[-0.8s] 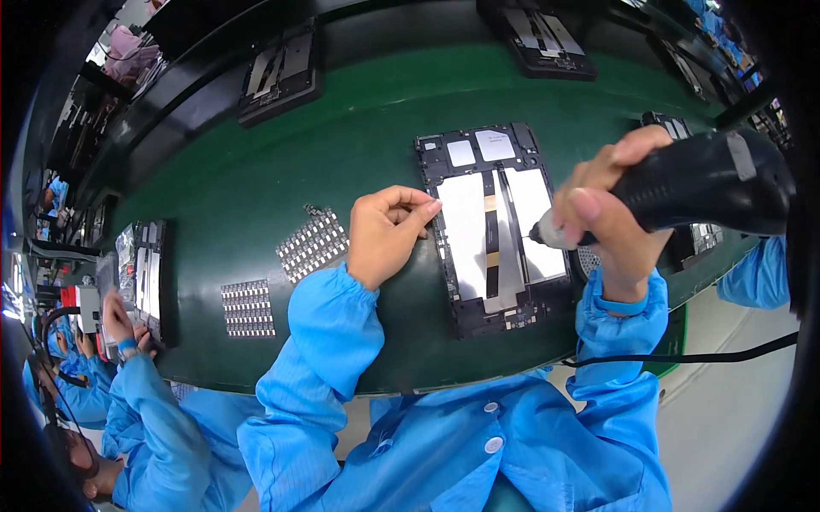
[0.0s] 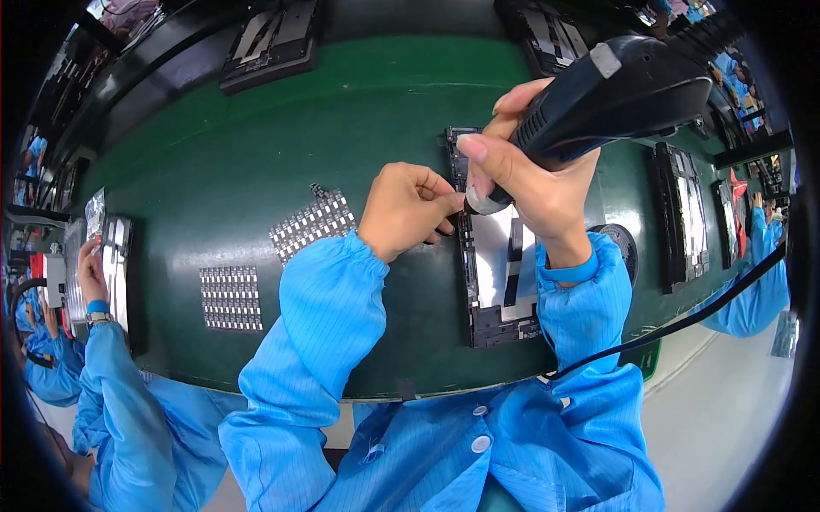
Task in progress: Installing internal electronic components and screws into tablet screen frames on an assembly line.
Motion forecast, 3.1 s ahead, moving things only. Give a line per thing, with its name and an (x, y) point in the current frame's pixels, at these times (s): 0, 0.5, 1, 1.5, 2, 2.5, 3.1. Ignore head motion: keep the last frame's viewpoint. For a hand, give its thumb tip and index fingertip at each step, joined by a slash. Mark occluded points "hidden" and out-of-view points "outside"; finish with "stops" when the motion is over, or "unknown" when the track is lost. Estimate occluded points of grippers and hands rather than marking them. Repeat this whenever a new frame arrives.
black electric screwdriver: (589, 109) (582, 114) (613, 133) (627, 145) (626, 145) (594, 87) (568, 80)
left hand: (462, 200)/(453, 204) (460, 199)/(453, 205) (457, 234)/(451, 209) (456, 232)/(456, 218) (456, 233)/(455, 221) (459, 238)/(454, 213) (465, 244)/(461, 216)
right hand: (466, 143)/(497, 99) (461, 153)/(490, 114) (479, 157)/(509, 118) (484, 165)/(513, 124) (480, 169)/(529, 117) (472, 119)/(500, 76) (452, 122)/(477, 81)

